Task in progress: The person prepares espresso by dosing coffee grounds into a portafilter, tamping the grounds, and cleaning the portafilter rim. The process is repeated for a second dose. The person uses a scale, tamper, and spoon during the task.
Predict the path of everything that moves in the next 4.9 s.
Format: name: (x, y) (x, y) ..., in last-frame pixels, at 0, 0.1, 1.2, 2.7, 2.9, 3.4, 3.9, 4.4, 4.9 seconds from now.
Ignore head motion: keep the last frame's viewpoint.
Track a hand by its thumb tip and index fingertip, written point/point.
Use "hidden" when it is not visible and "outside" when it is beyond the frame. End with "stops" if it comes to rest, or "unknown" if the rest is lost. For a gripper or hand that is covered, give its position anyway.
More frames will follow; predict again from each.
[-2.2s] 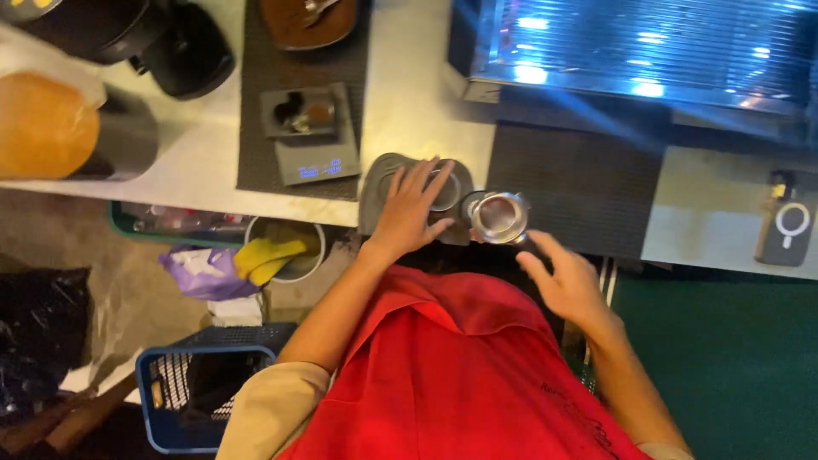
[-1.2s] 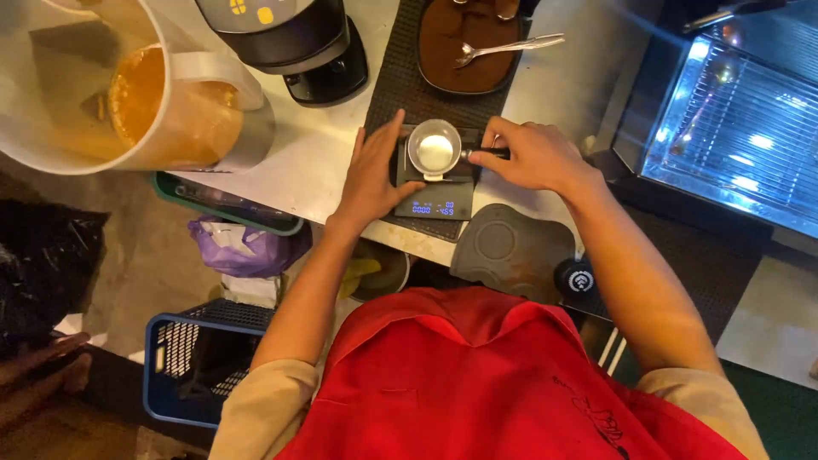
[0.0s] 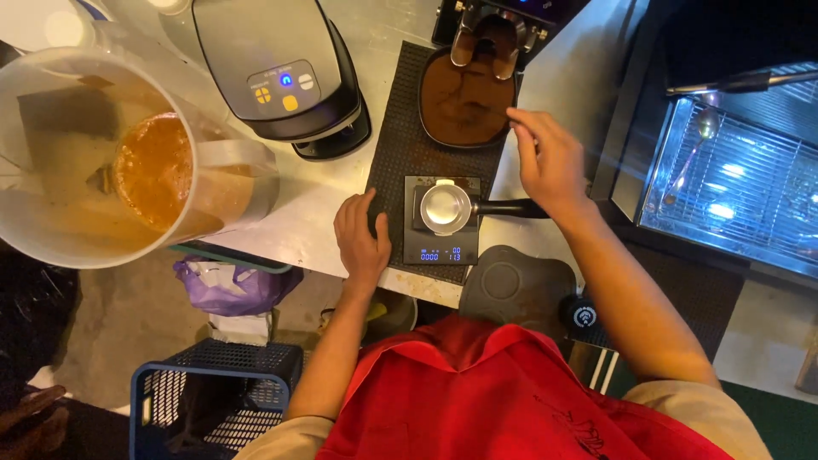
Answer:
long metal spoon: (514, 120) (516, 118) (536, 103) (525, 147) (492, 210) (522, 116) (512, 113) (522, 185) (533, 188)
left hand: (382, 212)/(373, 191) (383, 213)/(374, 193) (384, 210)/(387, 207) stops
right hand: (517, 124)/(506, 111) (505, 127)/(493, 115) (570, 95)/(561, 90) (568, 134)/(564, 129) (524, 216)/(516, 220) (554, 110)/(550, 106) (542, 101)/(538, 96) (560, 182)/(557, 180) (576, 183)/(574, 179)

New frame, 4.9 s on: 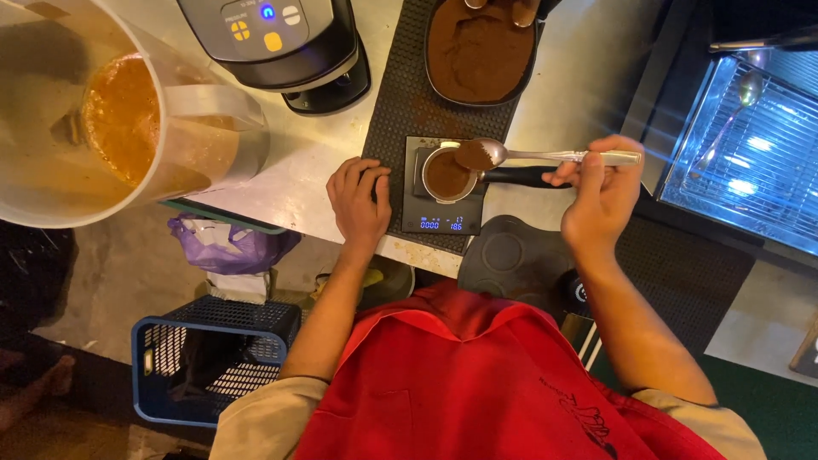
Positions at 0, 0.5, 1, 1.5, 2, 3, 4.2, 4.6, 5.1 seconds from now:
portafilter with black handle: (484, 176) (484, 176) (484, 176) (484, 176) (484, 176) (564, 316) (611, 365) (720, 350) outside
metal dosing ring: (449, 174) (449, 174) (449, 174) (449, 174) (449, 174) (546, 284) (593, 329) (711, 307) outside
long metal spoon: (547, 156) (510, 191) (532, 81) (519, 59) (549, 154) (500, 55) stops
left hand: (384, 172)/(388, 174) (383, 173)/(388, 174) (380, 175)/(387, 172) (380, 175)/(386, 172) (384, 174)/(387, 174) (401, 221)/(392, 197) (599, 376)/(594, 366) (686, 354)/(675, 363) (811, 384)/(801, 394)
right hand: (596, 152)/(594, 148) (544, 222)/(542, 224) (569, 75)/(570, 66) (555, 48)/(553, 40) (590, 151)/(599, 147) (551, 336)/(546, 352) (590, 383)/(574, 402) (767, 387)/(745, 383) outside

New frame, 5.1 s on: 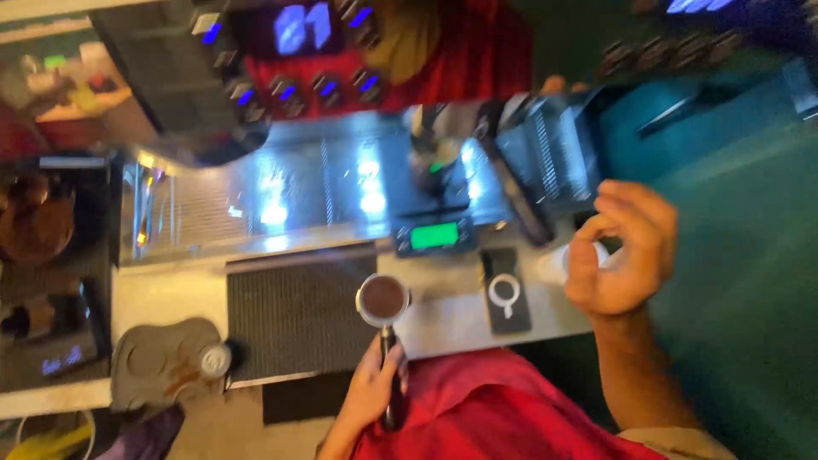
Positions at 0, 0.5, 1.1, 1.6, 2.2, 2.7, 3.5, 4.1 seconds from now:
portafilter with black handle: (386, 330) (404, 318) (262, 358) (174, 420) (189, 421) (191, 418) stops
metal dosing ring: (382, 298) (394, 287) (275, 323) (205, 385) (193, 392) (164, 342) (173, 351) (173, 351)
round black coffee distributor tamper: (215, 359) (215, 359) (215, 359) (215, 359) (215, 359) (215, 359) (138, 413) (173, 396)
left hand: (399, 344)/(399, 357) (415, 333)/(417, 347) (269, 374)/(281, 359) (112, 459)/(127, 446) (172, 427)/(172, 377) (163, 368)/(148, 327) (135, 440)/(146, 391) (179, 422)/(168, 385)
right hand: (588, 244)/(600, 208) (684, 179)/(812, 92) (294, 380)/(287, 400) (184, 444)/outside (193, 438)/(182, 459) (198, 435)/(195, 456) (204, 433)/(206, 452) (203, 433)/(207, 452)

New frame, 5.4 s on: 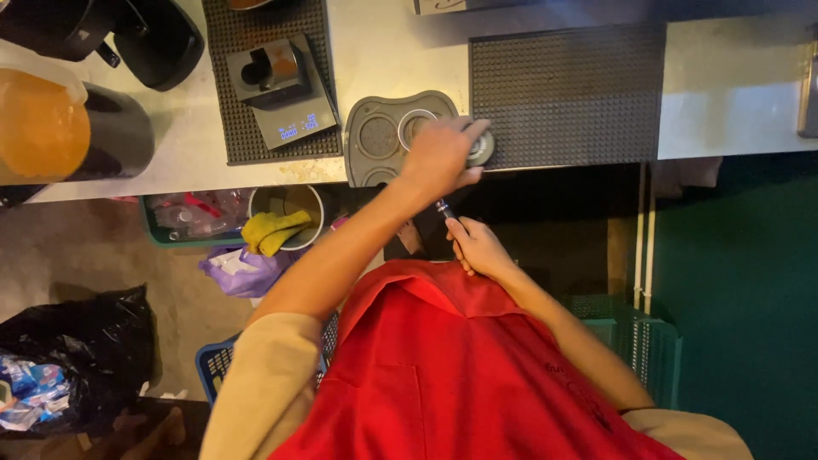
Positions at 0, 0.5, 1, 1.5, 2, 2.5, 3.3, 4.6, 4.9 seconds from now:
portafilter with black handle: (442, 207) (440, 201) (371, 204) (113, 58) (100, 50) (102, 50) outside outside outside
left hand: (474, 175)/(483, 126) (413, 265)/(405, 262) (384, 190)/(360, 148) (238, 136)/(218, 121) (247, 132)/(226, 123) (250, 134)/(232, 127) (521, 106)/(521, 102) (586, 89)/(579, 79) (589, 84)/(583, 75)
right hand: (450, 220)/(449, 241) (451, 218)/(449, 241) (390, 214)/(400, 227) (159, 77)/(173, 101) (133, 59)/(149, 90) (136, 61)/(150, 90) outside outside outside

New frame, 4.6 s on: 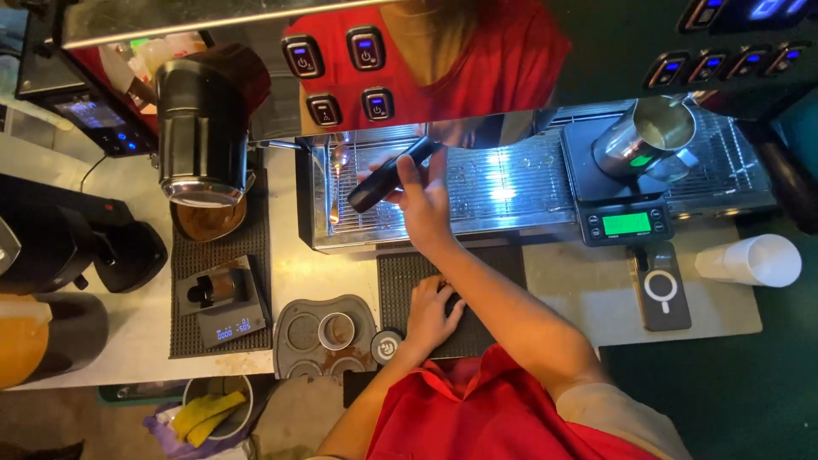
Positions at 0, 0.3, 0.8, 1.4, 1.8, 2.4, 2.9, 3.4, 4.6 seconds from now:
portafilter with black handle: (406, 162) (466, 159) (529, 162) (538, 160) stops
portafilter with black handle: (775, 153) (775, 153) (775, 153) (775, 153) (775, 153) (775, 153) (775, 153) hidden (617, 134)
black scale with green display: (616, 194) (616, 194) (616, 194) (616, 194) (617, 189) (465, 214) (453, 216) (452, 228) (452, 228)
small steel pitcher: (645, 138) (645, 138) (645, 138) (645, 138) (638, 134) (470, 164) (458, 165) (454, 171) (454, 171)
left hand: (462, 300)/(459, 289) (464, 296)/(461, 287) (466, 287)/(464, 282) (535, 276)/(534, 255) (613, 241)/(565, 195) (468, 261)/(424, 220) (439, 276)/(396, 239) (494, 303)/(490, 291) (538, 289)/(534, 284)
right hand: (412, 158)/(416, 146) (484, 165)/(463, 168) (532, 154)/(515, 174) (664, 220)/(651, 217) (645, 208)/(645, 179) (500, 231)/(507, 198) (503, 234)/(510, 204) (702, 159)/outside (615, 119)/(615, 112)

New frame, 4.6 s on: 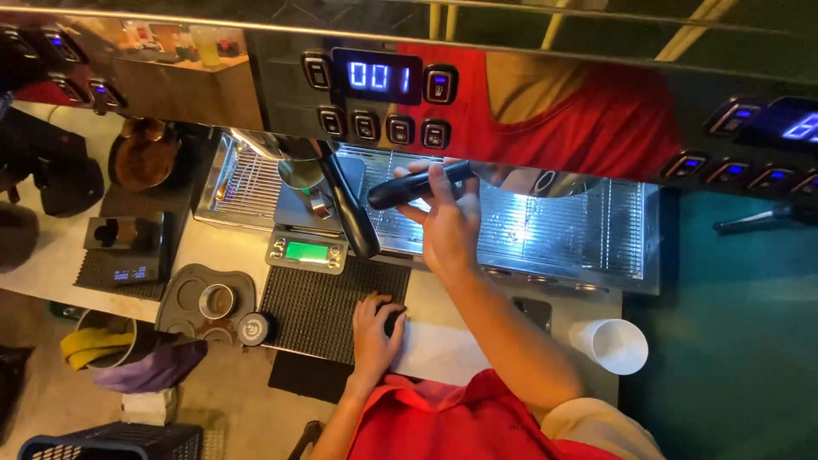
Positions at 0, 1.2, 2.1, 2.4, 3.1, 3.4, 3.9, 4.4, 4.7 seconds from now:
portafilter with black handle: (435, 180) (118, 349) (105, 338) (99, 341) (75, 347) (60, 349) (70, 340) (103, 339) (126, 347)
yellow cloth: (93, 345) (93, 345) (31, 355) (34, 352) (55, 334) (39, 336) (77, 341) (91, 355) (5, 352)
left hand: (401, 313)/(399, 307) (65, 379)/(124, 364) (11, 361)/(50, 349) (35, 361)/(63, 352) (85, 350)/(87, 349) (60, 343)/(64, 335) (100, 348)/(106, 336) (44, 384)/(62, 389) (69, 352)/(68, 335)
right hand: (437, 166)/(450, 160) (143, 362)/(145, 358) (129, 358)/(121, 334) (118, 365)/(117, 352) (100, 359)/(101, 362) (83, 360)/(84, 365) (88, 358)/(94, 357) (132, 356)/(124, 333) (146, 375)/(145, 358)

